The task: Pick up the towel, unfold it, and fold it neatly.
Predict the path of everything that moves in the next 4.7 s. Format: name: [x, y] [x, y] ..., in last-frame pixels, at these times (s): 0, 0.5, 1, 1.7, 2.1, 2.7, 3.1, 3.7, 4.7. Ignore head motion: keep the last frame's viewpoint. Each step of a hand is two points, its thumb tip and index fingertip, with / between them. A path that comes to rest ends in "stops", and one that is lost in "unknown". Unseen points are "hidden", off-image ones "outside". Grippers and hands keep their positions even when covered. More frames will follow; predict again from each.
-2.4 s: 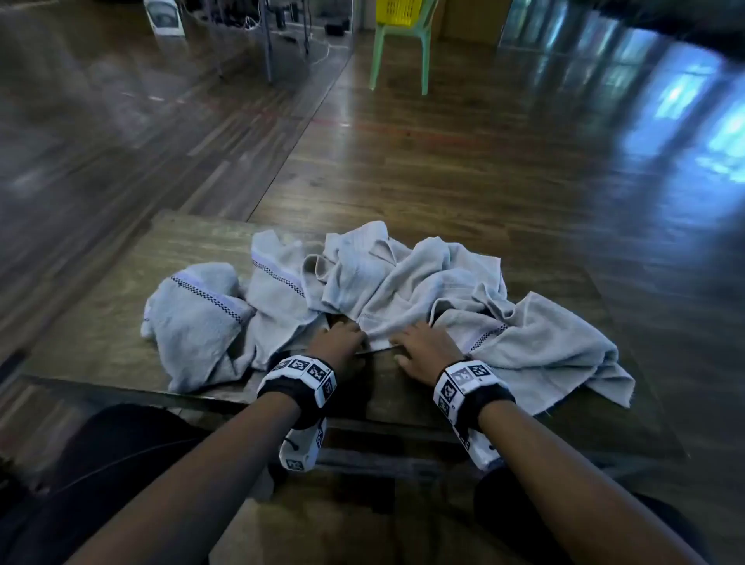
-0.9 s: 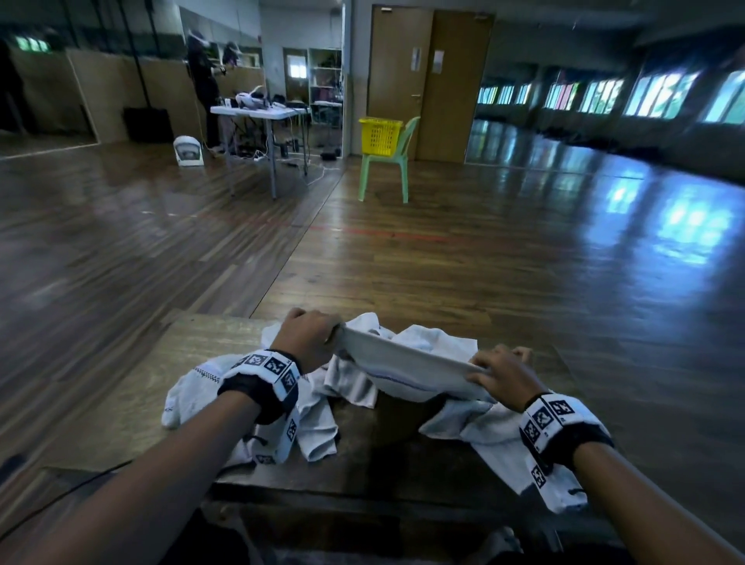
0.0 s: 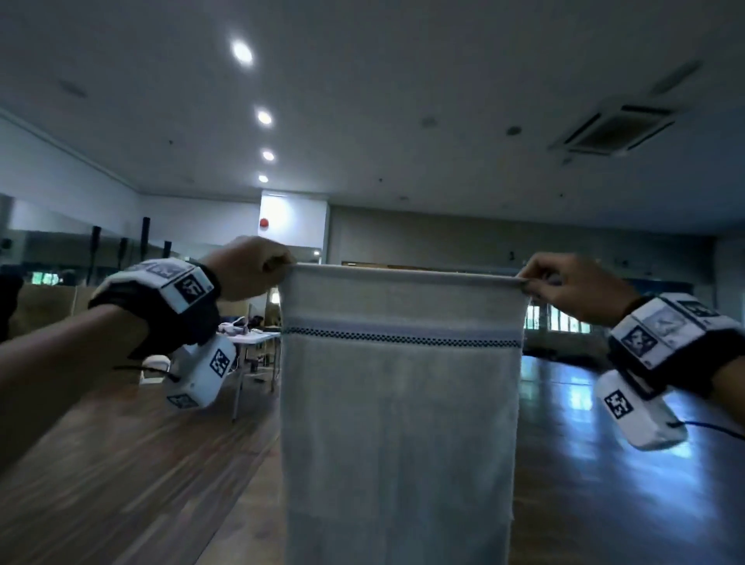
white towel with checkered stripe: [399, 448] [389, 467] [385, 523] outside outside outside outside outside outside
left hand: [286, 268]/[291, 271] [281, 310]/[280, 321] [273, 341]/[276, 348] [259, 409]/[260, 416] outside outside outside outside outside
right hand: [522, 290]/[518, 287] [500, 320]/[504, 325] [494, 347]/[496, 349] [488, 417]/[492, 420] outside outside outside outside outside

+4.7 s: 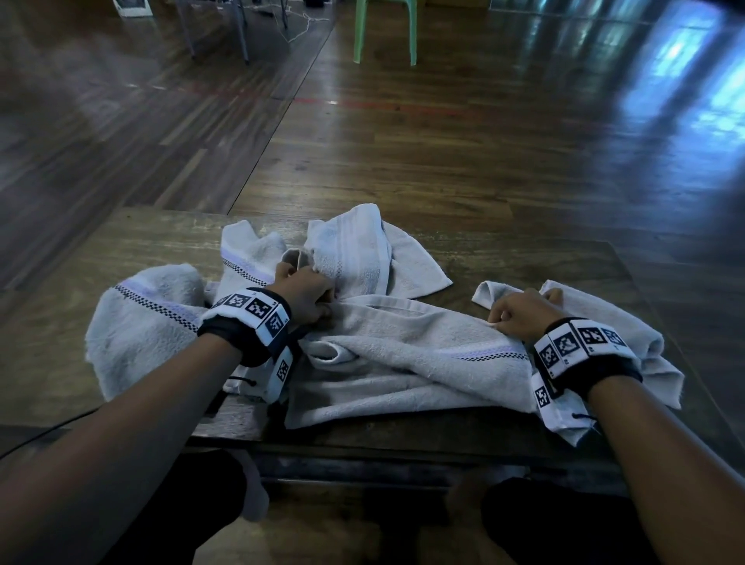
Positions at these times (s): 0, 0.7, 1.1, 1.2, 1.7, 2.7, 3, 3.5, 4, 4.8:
white towel with checkered stripe: [410, 361] [413, 354] [411, 352] [411, 352] [414, 357] [475, 487] [473, 470] [476, 267] [434, 408] [416, 361]
left hand: [330, 305]/[329, 301] [320, 281]/[321, 279] [315, 284]/[315, 276] [315, 284]/[318, 282] [308, 293]/[297, 283] [227, 305]/[202, 305] [244, 325]/[240, 293] [264, 137]/[244, 128] [301, 404]/[289, 391] [314, 314]/[311, 306]
right hand: [486, 320]/[493, 331] [504, 310]/[499, 308] [503, 303]/[494, 305] [503, 303]/[499, 308] [537, 305]/[535, 300] outside outside outside [596, 424]/[590, 420] [511, 318]/[511, 319]

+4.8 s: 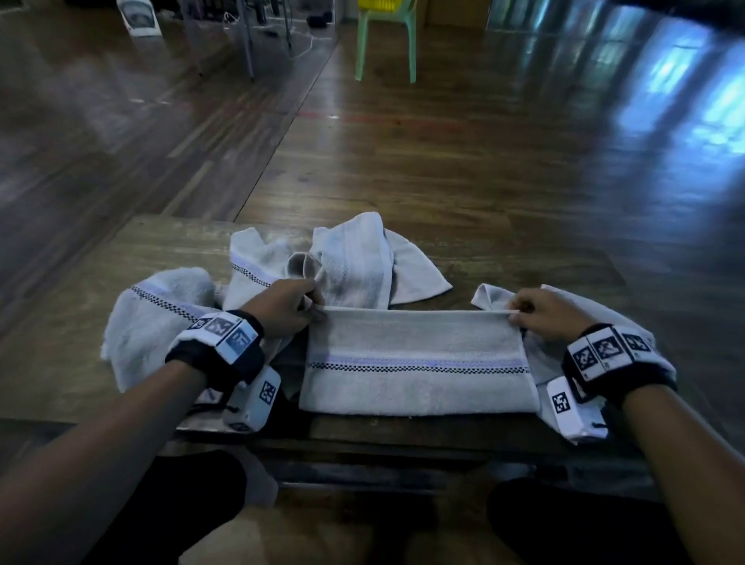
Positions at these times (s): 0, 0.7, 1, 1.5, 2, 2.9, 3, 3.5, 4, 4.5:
white towel with checkered stripe: [418, 361] [420, 364] [419, 365] [420, 368] [432, 303] [426, 360] [427, 360] [422, 364] [434, 365] [429, 364]
left hand: [320, 315]/[317, 307] [323, 314]/[325, 309] [318, 320]/[322, 317] [312, 327]/[319, 313] [313, 332]/[312, 324] [353, 402]/[350, 401] [347, 400]/[342, 404] [312, 394]/[302, 395] [324, 383]/[301, 397] [336, 386]/[312, 387]
right hand: [509, 320]/[510, 321] [513, 324]/[508, 319] [520, 332]/[511, 310] [525, 344]/[530, 336] [559, 350]/[563, 341] [501, 401]/[494, 401] [513, 407]/[510, 408] [477, 366]/[489, 373] [342, 305]/[336, 301] [336, 290]/[336, 295]

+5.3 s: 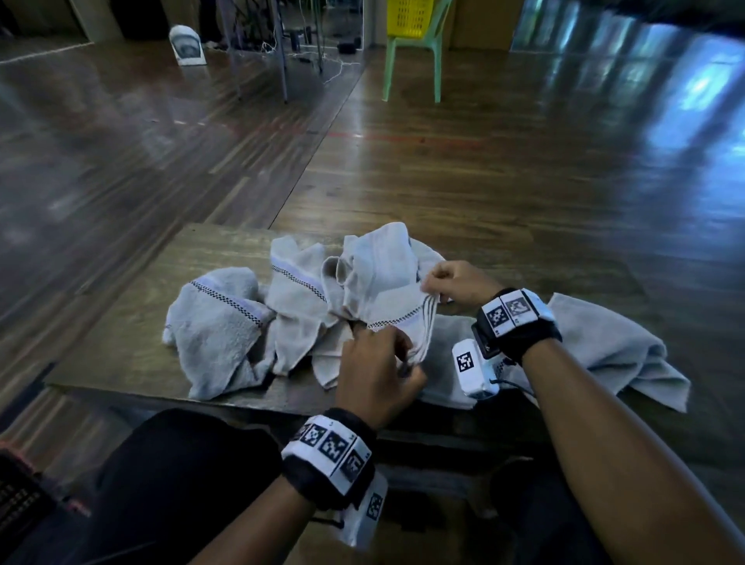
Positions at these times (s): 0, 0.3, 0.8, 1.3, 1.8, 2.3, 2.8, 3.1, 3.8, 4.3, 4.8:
white towel with checkered stripe: [425, 345] [422, 343] [427, 350] [428, 349] [432, 353] [431, 316] [438, 324] [445, 339] [428, 384] stops
left hand: [416, 368]/[408, 358] [451, 392]/[446, 375] [461, 417]/[457, 394] [469, 406]/[462, 391] [437, 314]/[431, 295] [449, 293]/[418, 282] [420, 296]/[407, 286] [406, 311]/[396, 306] [389, 335]/[390, 329] [389, 334]/[392, 332] [395, 326]/[393, 328]
right hand: [419, 285]/[425, 288] [457, 302]/[455, 299] [461, 318]/[464, 313] [462, 317]/[468, 311] [464, 321]/[480, 319] [469, 319]/[470, 296] [484, 310]/[488, 293] [488, 309]/[486, 296] [452, 347]/[450, 331] [454, 349]/[454, 340] [464, 341]/[467, 336]

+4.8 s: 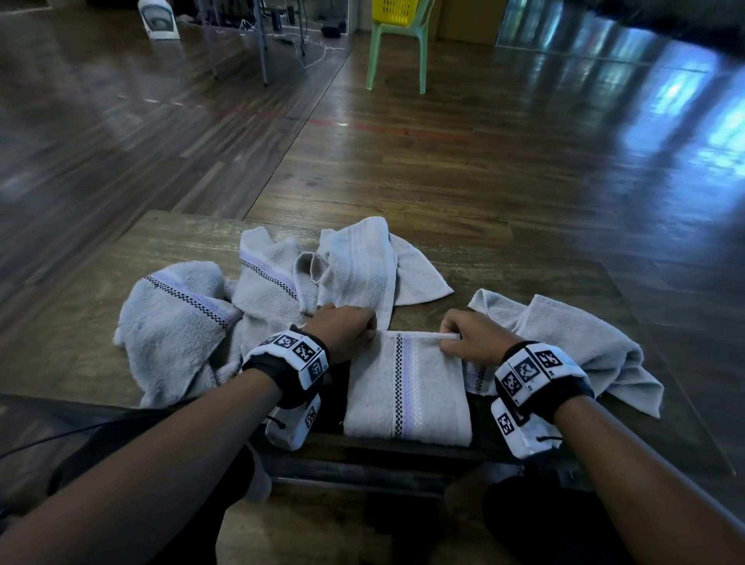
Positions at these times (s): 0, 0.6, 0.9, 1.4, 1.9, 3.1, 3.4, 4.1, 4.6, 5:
white towel with checkered stripe: [407, 388] [409, 386] [409, 386] [410, 383] [413, 383] [409, 383] [409, 385] [407, 384] [406, 373] [261, 384]
left hand: [372, 328]/[370, 330] [364, 327]/[364, 330] [375, 328]/[377, 327] [375, 326]/[373, 329] [399, 369]/[393, 335] [368, 374]/[351, 379] [369, 369]/[352, 376] [366, 360]/[362, 353] [324, 340]/[326, 323] [125, 367]/[141, 350]
right hand: [443, 345]/[447, 340] [440, 337]/[442, 333] [444, 340]/[446, 334] [448, 332]/[445, 332] [424, 368]/[431, 340] [441, 368]/[460, 391] [436, 371]/[459, 389] [447, 368]/[445, 370] [504, 345]/[489, 333] [358, 324]/[353, 312]

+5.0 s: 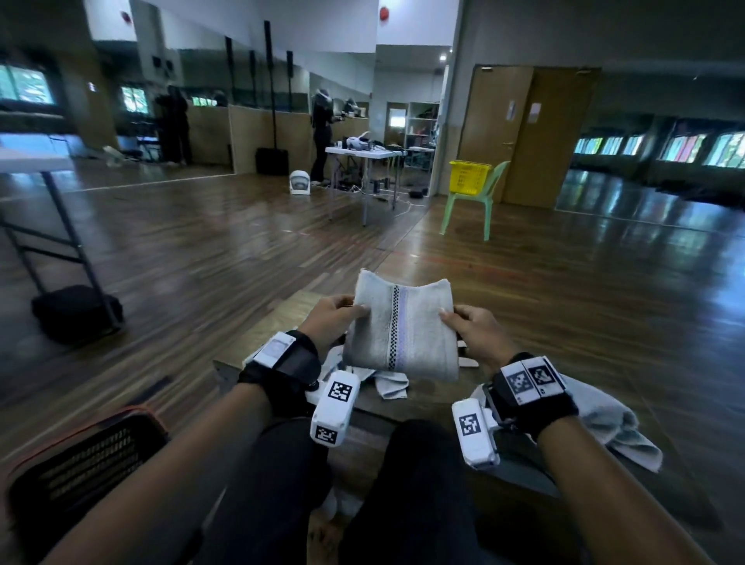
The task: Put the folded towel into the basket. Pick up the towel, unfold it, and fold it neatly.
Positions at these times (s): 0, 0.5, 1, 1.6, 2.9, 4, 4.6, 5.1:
white towel with checkered stripe: [402, 327] [256, 311] [96, 350] [78, 469] [111, 511] [87, 469] hidden hidden
left hand: [368, 306]/[371, 304] [217, 302]/[218, 295] [39, 355]/[42, 349] [40, 497]/[47, 488] [97, 514]/[79, 511] [74, 355]/[60, 364] [245, 287]/[231, 289] [339, 324]/[332, 322]
right hand: [440, 309]/[436, 313] [299, 291]/[291, 296] [158, 319]/[151, 319] [119, 445]/[112, 452] [120, 500]/[123, 483] [141, 361]/[158, 365] [302, 292]/[310, 295] [383, 322]/[390, 331]

